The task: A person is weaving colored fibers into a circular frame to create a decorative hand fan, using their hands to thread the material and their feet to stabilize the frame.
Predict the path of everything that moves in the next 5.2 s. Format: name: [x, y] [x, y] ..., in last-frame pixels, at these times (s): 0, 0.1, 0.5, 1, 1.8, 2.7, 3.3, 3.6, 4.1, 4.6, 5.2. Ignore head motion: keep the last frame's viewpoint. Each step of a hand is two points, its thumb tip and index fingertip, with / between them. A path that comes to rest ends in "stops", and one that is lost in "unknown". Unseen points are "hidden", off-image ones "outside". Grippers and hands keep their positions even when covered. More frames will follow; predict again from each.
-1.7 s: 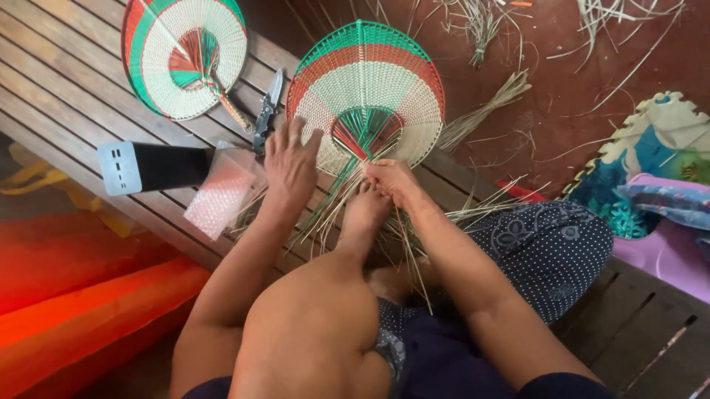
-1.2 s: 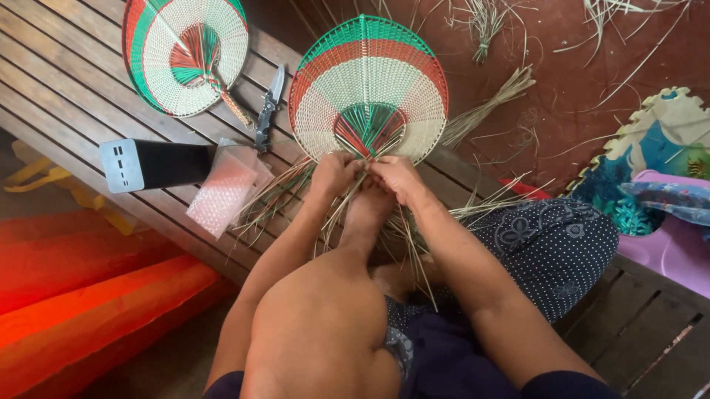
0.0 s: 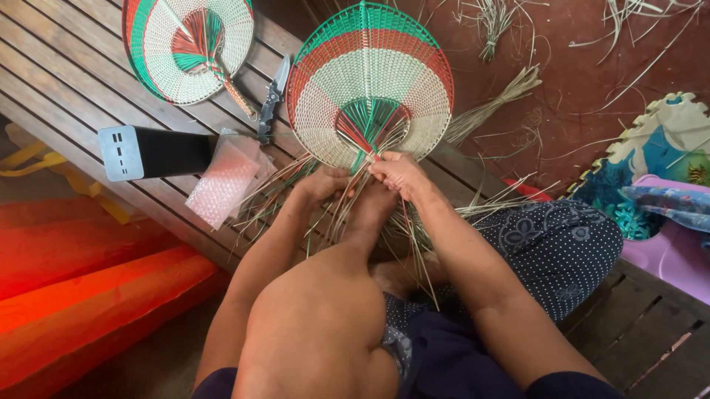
left hand: [355, 183]/[355, 186] [359, 188]/[355, 193] [379, 199]/[374, 206] [346, 181]/[350, 176] [371, 166]/[367, 161] [368, 162]/[370, 164] [351, 175]/[350, 173] [369, 158]/[369, 160] [370, 164]/[370, 163] stops
right hand: [370, 171]/[375, 168] [370, 173]/[373, 169] [366, 169]/[366, 167] [363, 173]/[369, 164] [368, 175]/[371, 158] [369, 175]/[376, 166] [371, 175]/[373, 168] [373, 176]/[375, 168] [371, 174]/[375, 168] [370, 178]/[374, 182] [414, 229]/[420, 236]

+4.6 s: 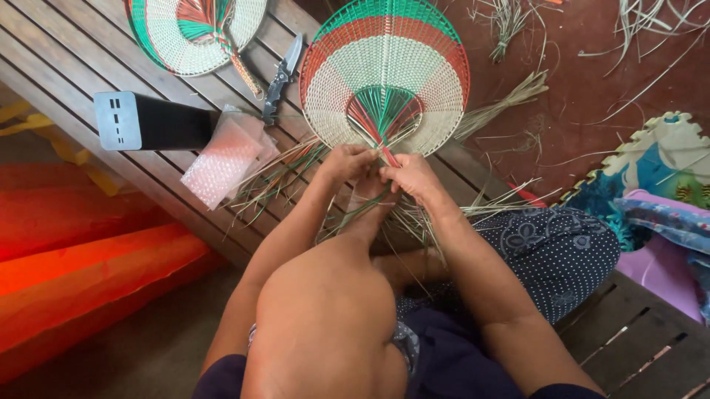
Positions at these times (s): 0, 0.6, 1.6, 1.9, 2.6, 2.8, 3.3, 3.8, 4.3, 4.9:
left hand: [377, 152]/[376, 155] [374, 156]/[377, 159] [375, 160]/[377, 158] [375, 160]/[376, 158] [375, 160]/[375, 160] [375, 159]/[377, 159] [378, 149]/[368, 169] [377, 152]/[374, 164] stops
right hand: [376, 171]/[380, 176] [418, 226]/[422, 233] [387, 165]/[381, 160] [386, 163]/[382, 163] [387, 178]/[391, 181] [369, 145]/[375, 155] [344, 94]/[340, 106] [384, 157]/[382, 148] [383, 182]/[381, 175] [385, 152]/[384, 156]

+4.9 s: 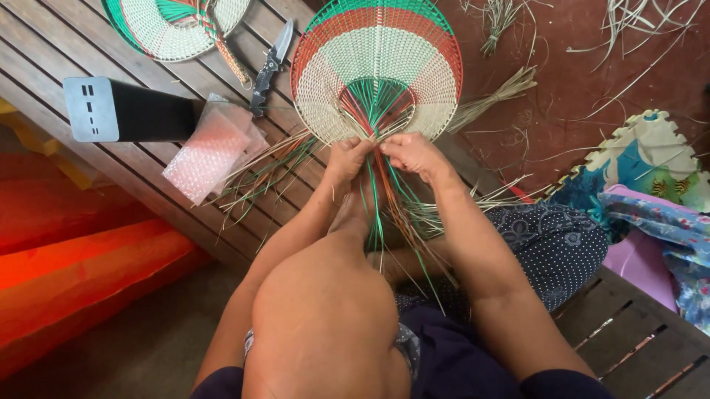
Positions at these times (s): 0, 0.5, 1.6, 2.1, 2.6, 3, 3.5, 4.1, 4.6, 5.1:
right hand: [380, 146]/[379, 149] [389, 156]/[389, 160] [386, 141]/[383, 144] [394, 142]/[393, 149] [405, 162]/[403, 168] [359, 193]/[360, 197] [353, 193]/[361, 203] [384, 148]/[388, 155] [378, 151]/[369, 125] [389, 174]/[382, 175]

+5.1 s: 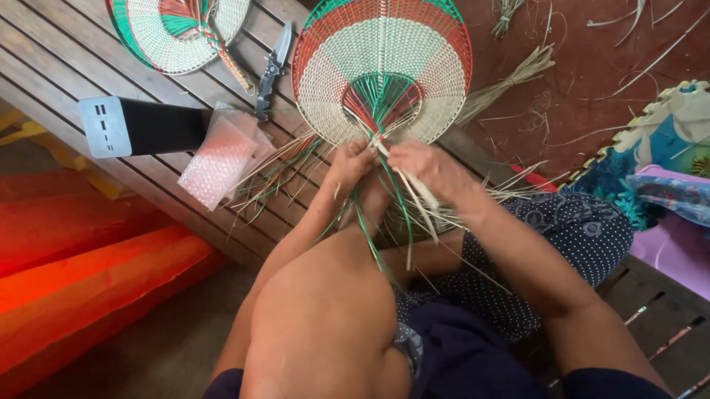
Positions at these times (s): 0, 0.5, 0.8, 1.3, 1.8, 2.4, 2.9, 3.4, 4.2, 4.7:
right hand: [392, 169]/[385, 171] [379, 150]/[395, 136] [364, 175]/[390, 135] [406, 172]/[409, 169] [524, 201]/[537, 167] [385, 150]/[387, 147] [379, 142]/[380, 141] [383, 148]/[382, 151] [372, 153]/[376, 151] [371, 157]/[375, 163]

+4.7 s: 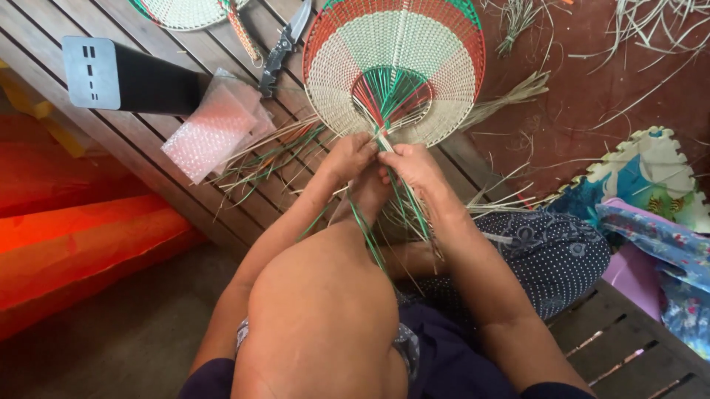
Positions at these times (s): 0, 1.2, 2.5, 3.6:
right hand: [378, 155]/[381, 161] [392, 167]/[388, 162] [393, 162]/[392, 165] [387, 161]/[386, 163]

